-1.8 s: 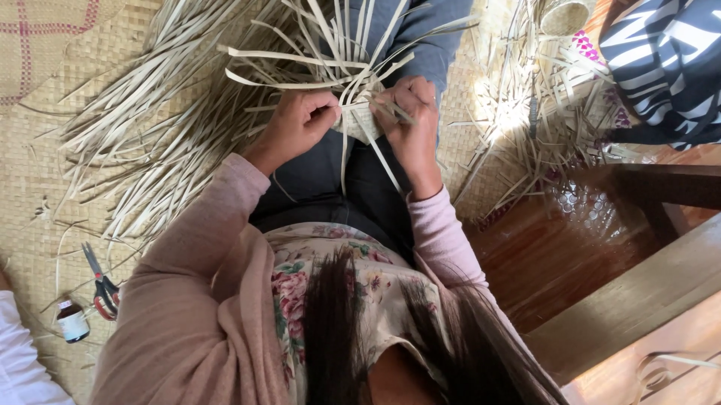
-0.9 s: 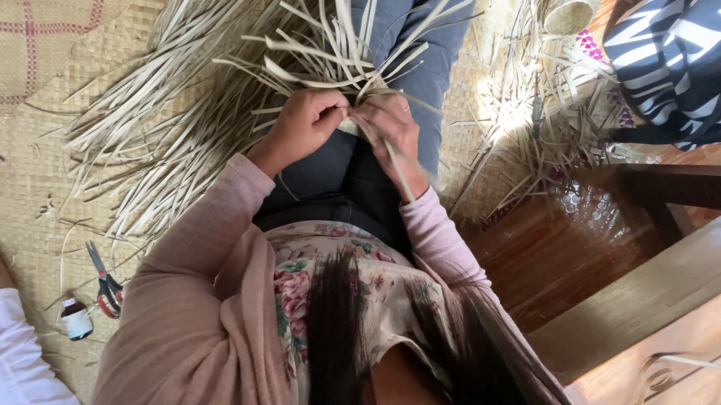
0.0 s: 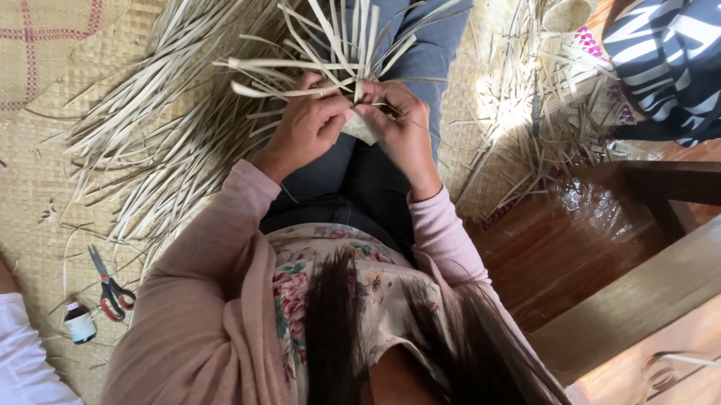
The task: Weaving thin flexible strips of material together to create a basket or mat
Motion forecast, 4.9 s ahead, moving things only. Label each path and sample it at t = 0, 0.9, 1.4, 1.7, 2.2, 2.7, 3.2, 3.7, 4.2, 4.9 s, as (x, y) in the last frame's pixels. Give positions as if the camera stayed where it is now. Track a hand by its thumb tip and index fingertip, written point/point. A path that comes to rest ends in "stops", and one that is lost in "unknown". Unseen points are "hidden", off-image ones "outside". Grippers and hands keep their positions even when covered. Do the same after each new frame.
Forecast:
partly woven straw basket with loose strip ends: (356, 104) (361, 98) (360, 101) (356, 97) (361, 94) (352, 88) (351, 94) stops
left hand: (346, 114)/(340, 122) (344, 113)/(340, 114) (353, 112)/(340, 126) (356, 111)/(346, 117) (353, 108)/(340, 115) (343, 110)/(349, 98) (338, 118)/(329, 108) (327, 115)/(331, 107) (332, 118)/(336, 111) (340, 122)/(335, 124)
right hand: (358, 110)/(361, 86) (356, 128)/(344, 127) (359, 136)/(349, 129) (359, 103)/(364, 99) (360, 119)/(356, 117) (350, 105)/(342, 101) (348, 109)/(339, 100) (336, 124)/(338, 136) (343, 130)/(342, 126) (351, 115)/(356, 116)

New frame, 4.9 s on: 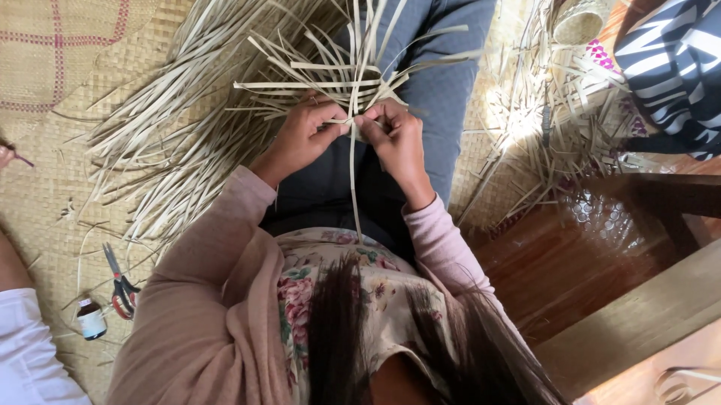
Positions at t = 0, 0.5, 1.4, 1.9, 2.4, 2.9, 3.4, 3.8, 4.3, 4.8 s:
partly woven straw basket with loose strip ends: (359, 101) (362, 106) (364, 102) (365, 104) (365, 103) (363, 106) (369, 98) (373, 100) stops
left hand: (350, 129)/(344, 131) (345, 120)/(342, 129) (348, 122)/(350, 121) (357, 124)/(349, 123) (353, 115)/(352, 122) (360, 121)/(351, 125) (367, 111)/(366, 106) (364, 115)/(370, 111) (363, 111)/(362, 109) (359, 113)/(357, 104)
right hand: (360, 122)/(365, 123) (376, 109)/(382, 105) (355, 125)/(352, 122) (355, 118)/(354, 114) (363, 121)/(360, 123) (365, 128)/(361, 128) (380, 105)/(387, 86) (371, 112)/(384, 99) (377, 115)/(373, 116) (367, 108)/(368, 105)

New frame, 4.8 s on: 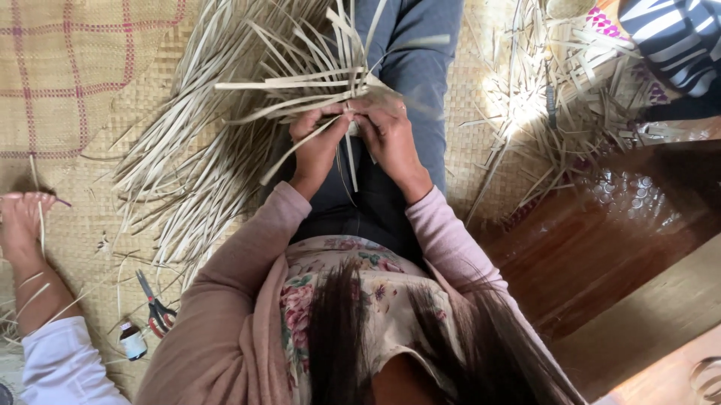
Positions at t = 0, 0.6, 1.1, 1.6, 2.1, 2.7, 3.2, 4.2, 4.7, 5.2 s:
left hand: (347, 116)/(344, 107) (345, 104)/(332, 121) (331, 121)/(331, 121) (335, 121)/(336, 118) (337, 121)/(343, 114) (340, 120)/(342, 114) (346, 126)/(339, 123) (339, 111)/(329, 133) (338, 116)/(331, 134) (343, 117)/(347, 125)
right hand: (349, 111)/(349, 107) (353, 119)/(351, 114) (351, 129)/(352, 122) (340, 143)/(344, 136) (354, 133)/(348, 125) (352, 128)/(351, 125) (354, 126)/(350, 120) (377, 107)/(385, 114) (344, 116)/(353, 121) (348, 126)/(344, 123)

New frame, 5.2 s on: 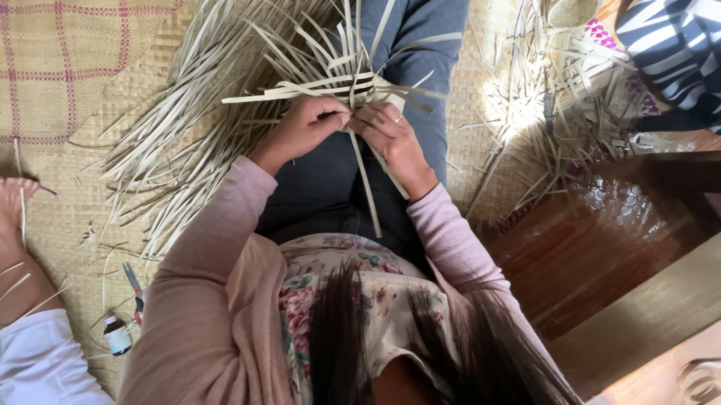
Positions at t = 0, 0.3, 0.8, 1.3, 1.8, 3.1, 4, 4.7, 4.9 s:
partly woven straw basket with loose strip ends: (362, 96) (363, 97) (361, 108) (359, 111) (359, 113) (359, 111) (358, 104) (365, 111) (374, 113)
left hand: (344, 116)/(348, 124) (349, 118)/(339, 126) (353, 114)/(348, 128) (358, 123)/(348, 135) (358, 129)/(348, 137) (360, 121)/(354, 124) (346, 119)/(341, 121) (355, 109)/(344, 126) (358, 130)/(351, 128)
right hand: (351, 125)/(347, 123) (351, 113)/(351, 117) (358, 115)/(361, 112) (351, 121)/(359, 106) (356, 113)/(358, 110) (361, 121)/(365, 108) (362, 124)/(351, 123) (367, 124)/(360, 116) (372, 127)/(360, 119)

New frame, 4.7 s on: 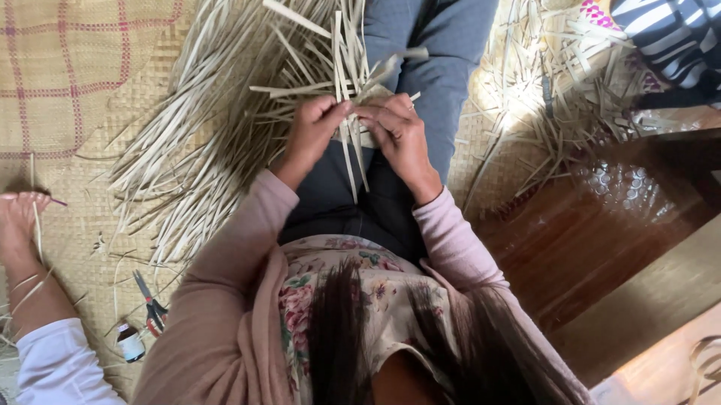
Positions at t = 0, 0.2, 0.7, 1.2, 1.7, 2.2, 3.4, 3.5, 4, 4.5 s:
partly woven straw basket with loose strip ends: (358, 106) (367, 107) (403, 100) (495, 66) (478, 63) (426, 86) (431, 84) (425, 86) stops
left hand: (349, 104)/(340, 123) (353, 125)/(347, 124) (380, 78)/(382, 80) (471, 12)/(462, 25) (464, 20)/(461, 28) (405, 89)/(406, 97) (412, 101)/(412, 99) (413, 103)/(415, 97) (404, 95)/(399, 100) (405, 90)/(404, 93)
right hand: (360, 119)/(353, 110) (366, 122)/(353, 113) (412, 130)/(430, 80) (495, 96)/(520, 64) (528, 103)/(552, 62) (410, 117)/(426, 88) (427, 103)/(422, 95) (426, 99)/(421, 93) (438, 88)/(439, 95) (445, 110)/(443, 100)

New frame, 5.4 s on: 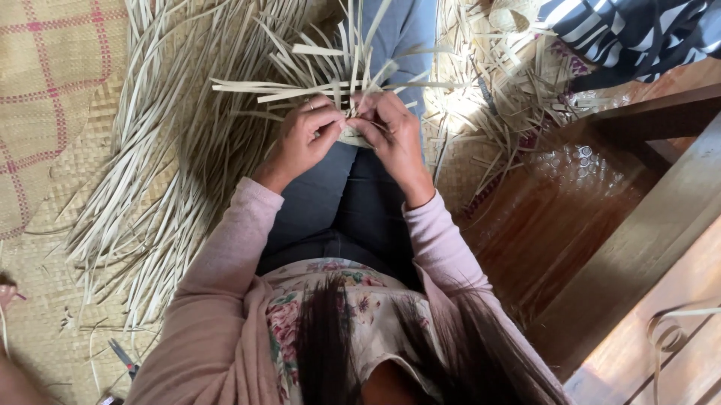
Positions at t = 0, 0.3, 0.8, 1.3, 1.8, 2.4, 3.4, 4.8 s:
left hand: (339, 122)/(344, 128) (341, 119)/(342, 123) (343, 121)/(345, 122) (349, 119)/(347, 122) (348, 113)/(343, 123) (347, 115)/(353, 119) (342, 107)/(336, 110) (330, 130)/(332, 128)
right hand: (347, 121)/(357, 115) (353, 123)/(347, 120) (364, 117)/(356, 113) (351, 117)/(363, 119) (360, 135)/(351, 138) (362, 111)/(368, 99) (352, 124)/(347, 112) (321, 153)/(338, 150)

